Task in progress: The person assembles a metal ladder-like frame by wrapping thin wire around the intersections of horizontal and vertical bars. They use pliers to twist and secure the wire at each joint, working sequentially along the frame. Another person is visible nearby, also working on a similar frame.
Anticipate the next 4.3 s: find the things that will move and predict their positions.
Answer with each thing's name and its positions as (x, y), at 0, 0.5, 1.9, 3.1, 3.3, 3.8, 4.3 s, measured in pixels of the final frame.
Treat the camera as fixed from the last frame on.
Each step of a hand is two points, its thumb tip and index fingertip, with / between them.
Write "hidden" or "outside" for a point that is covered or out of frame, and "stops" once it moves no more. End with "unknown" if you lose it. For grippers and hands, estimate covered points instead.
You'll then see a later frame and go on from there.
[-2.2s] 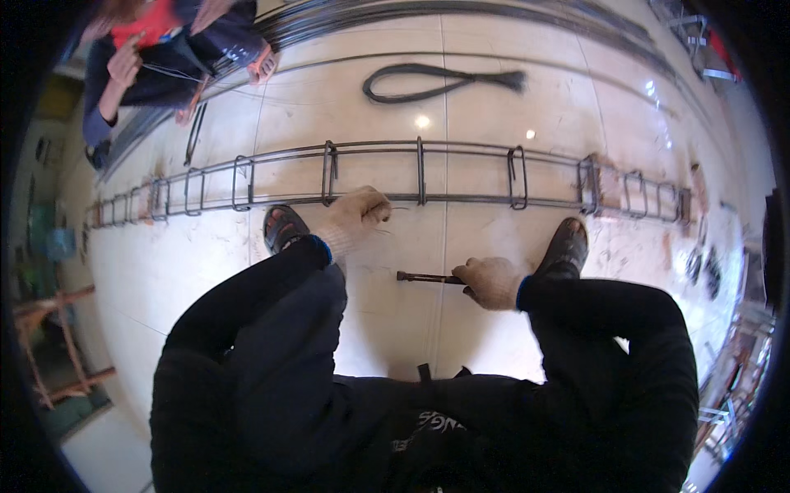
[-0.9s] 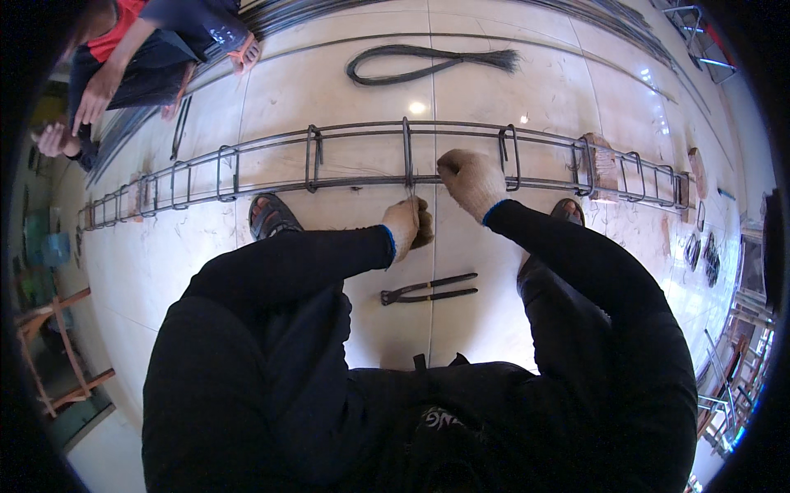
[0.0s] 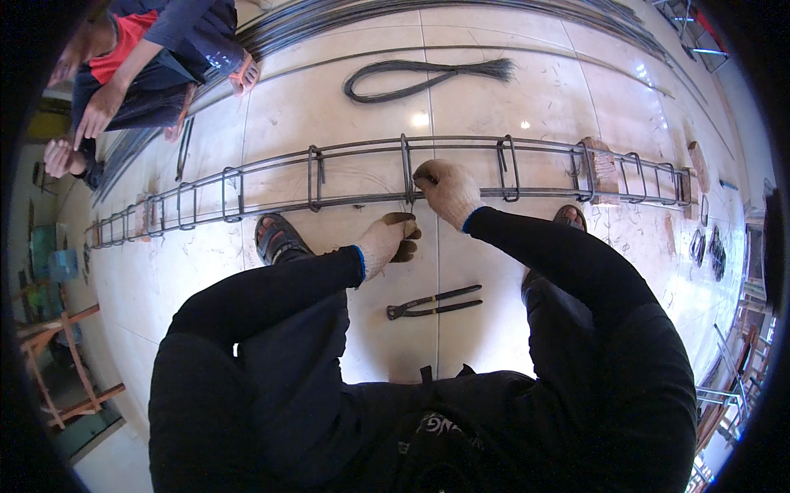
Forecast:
thin tie wire strand: (411, 207) (390, 191) (408, 185) (397, 208) (396, 203) (409, 227) (384, 221)
left hand: (413, 221)/(415, 222) (407, 223)/(416, 230) (392, 192)/(392, 190) (398, 236)/(392, 210) (396, 234)/(389, 217) (415, 266)/(405, 270) (356, 246)/(354, 246)
right hand: (420, 178)/(418, 175) (419, 169)/(421, 166) (418, 197)/(417, 188) (405, 206)/(407, 195) (407, 203)/(404, 193) (417, 203)/(410, 186) (410, 198)/(397, 186)

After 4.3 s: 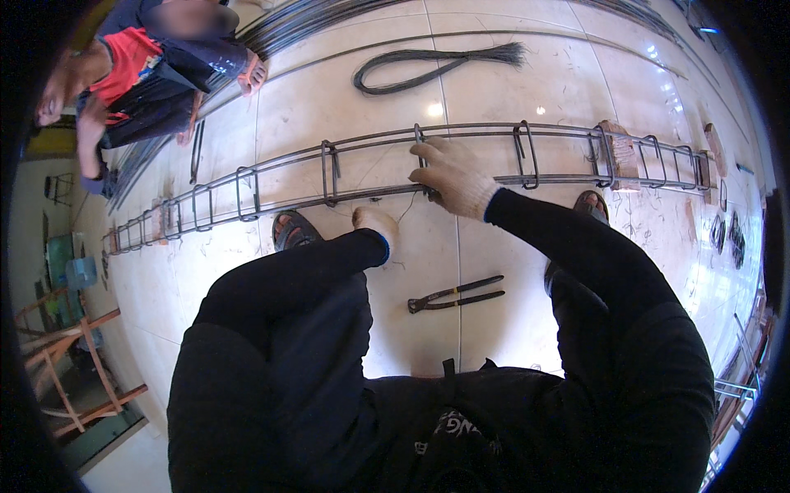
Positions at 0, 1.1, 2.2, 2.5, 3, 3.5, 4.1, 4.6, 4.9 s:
thin tie wire strand: (406, 212) (420, 207) (422, 207) (424, 196) (420, 191) (427, 191) (425, 203) (453, 230) (456, 227)
left hand: (379, 238)/(377, 238) (427, 219)/(410, 204) (422, 211)/(408, 213) (423, 202)/(409, 209) (413, 190)/(405, 197) (432, 175)/(429, 190) (414, 198)/(419, 207) (424, 187)/(427, 194) (420, 190)/(419, 200)
right hand: (431, 187)/(417, 176) (428, 187)/(426, 178) (435, 199)/(440, 192) (436, 192)/(438, 186) (437, 194)/(427, 186) (422, 182)/(426, 180) (435, 195)/(437, 197) (445, 182)/(440, 178) (454, 181)/(454, 183)

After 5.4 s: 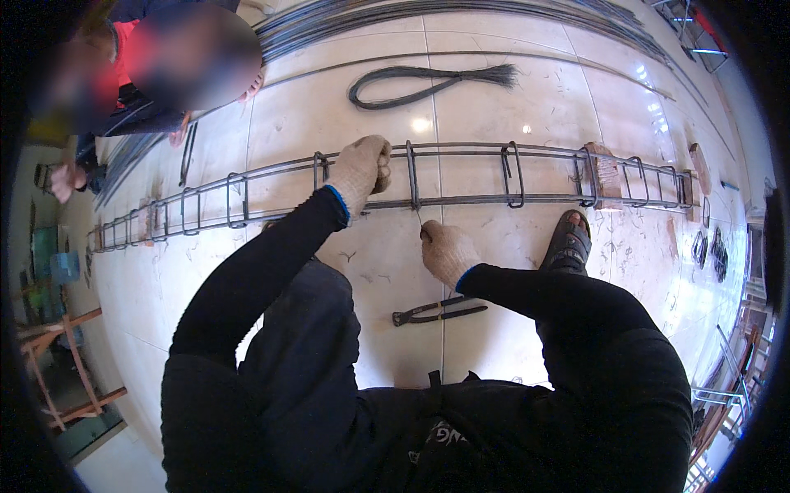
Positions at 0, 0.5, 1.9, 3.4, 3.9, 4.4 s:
black metal pincer pliers: (438, 311) (438, 311) (438, 311) (432, 308) (481, 262) (464, 267)
thin tie wire strand: (417, 214) (415, 216) (416, 246) (441, 247) (436, 233) (427, 276)
left hand: (382, 152)/(388, 161) (400, 187)/(408, 207) (416, 199)/(405, 210) (437, 193)/(440, 203) (426, 196)/(424, 210) (406, 218)/(413, 226)
right hand: (427, 238)/(428, 237) (432, 225)/(434, 228) (424, 211)/(424, 202) (449, 306)/(435, 298) (493, 271)/(491, 269) (461, 259)/(455, 260)

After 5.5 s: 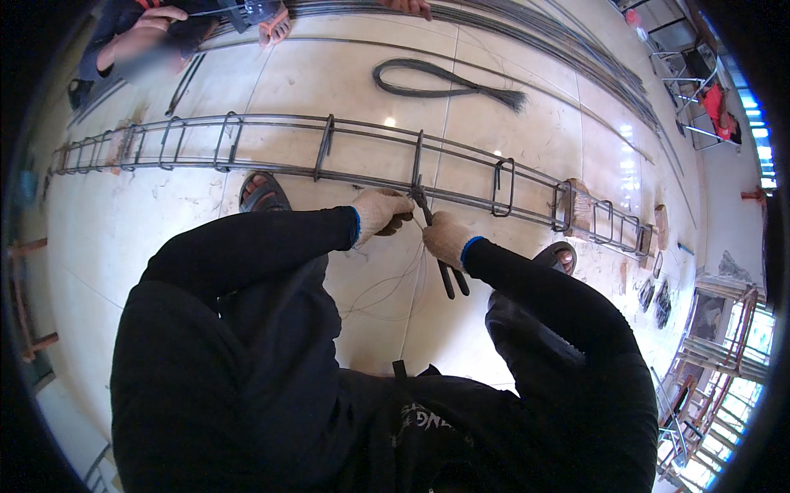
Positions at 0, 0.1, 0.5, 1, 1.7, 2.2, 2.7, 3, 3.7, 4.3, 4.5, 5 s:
black metal pincer pliers: (437, 239) (440, 238) (424, 239) (421, 243) (422, 241) (421, 240) (413, 234) (426, 240) (419, 239) (424, 239) (411, 241) (412, 242)
thin tie wire strand: (410, 261) (411, 262) (392, 254) (403, 220) (398, 230) (393, 238) (376, 257) (366, 268) (380, 261) hidden hidden hidden
left hand: (413, 203)/(411, 210) (412, 204)/(409, 210) (402, 187)/(398, 199) (419, 203)/(420, 219) (445, 208)/(426, 226) (435, 215)/(415, 236) (429, 222)/(408, 238) (413, 189)/(389, 202) (419, 218)/(421, 233) (437, 220)/(417, 231) (430, 215)/(402, 227) (428, 229)/(419, 237)
right hand: (437, 250)/(440, 248) (429, 254)/(432, 249) (407, 214)/(409, 231) (417, 209)/(410, 224) (419, 233)/(410, 235) (420, 234)/(411, 243) (401, 264)/(426, 247) (416, 264)/(409, 253) (407, 247)/(397, 252) (425, 268)/(407, 255) (399, 261)/(391, 261) (392, 263)/(391, 267)

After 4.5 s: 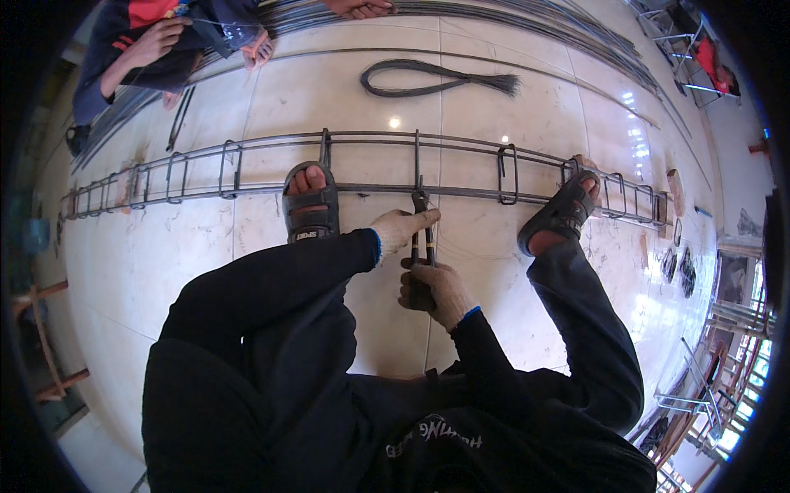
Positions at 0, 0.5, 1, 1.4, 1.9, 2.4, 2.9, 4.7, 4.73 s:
black metal pincer pliers: (422, 243) (423, 244) (421, 245) (430, 240) (427, 244) (425, 240) (415, 250) (459, 273) (459, 273)
thin tie wire strand: hidden hidden hidden (438, 218) (439, 229) (406, 219) (378, 266) (378, 293) (376, 292)
left hand: (438, 215)/(414, 228) (438, 228)/(431, 236) (442, 208)/(426, 239) (438, 225)/(438, 245) (446, 230)/(435, 250) (443, 243)/(423, 256) (407, 191)/(423, 213) (394, 236)/(395, 251) (393, 235)/(395, 251)
right hand: (412, 264)/(405, 265) (405, 267)/(405, 271) (419, 272)/(408, 264) (426, 255)/(413, 263) (413, 271)/(407, 278) (412, 270)/(419, 270) (418, 262)/(404, 277) (409, 274)/(402, 273) (407, 275)/(398, 273)

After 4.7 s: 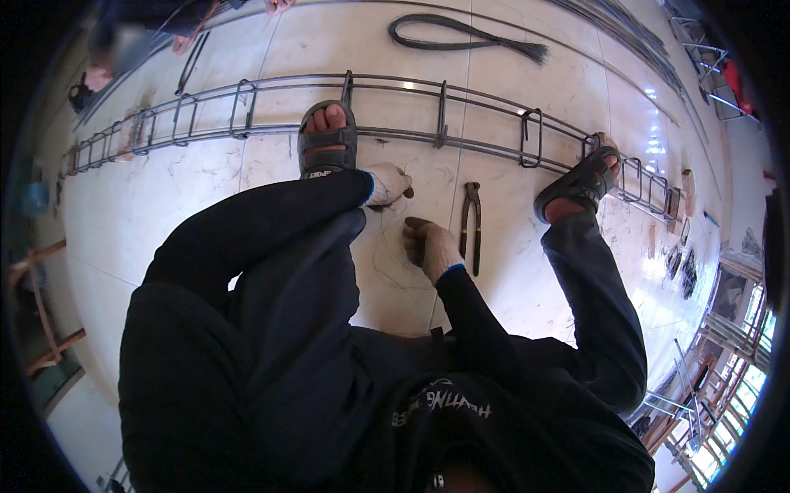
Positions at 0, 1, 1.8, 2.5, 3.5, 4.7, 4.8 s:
thin tie wire strand: (385, 238) (510, 107) (509, 92) (499, 94) (502, 105) (487, 135) (472, 152)
left hand: (407, 181)/(407, 197) (520, 76)/(516, 96) (503, 95)/(496, 117) (497, 96)/(494, 126) (500, 114)/(483, 133) (479, 134)/(474, 150) (483, 136)/(477, 153)
right hand: (418, 222)/(409, 220) (528, 77)/(522, 82) (539, 85)/(517, 77) (518, 107)/(505, 102) (524, 103)/(514, 94) (514, 138)/(514, 113) (504, 153)/(497, 133)

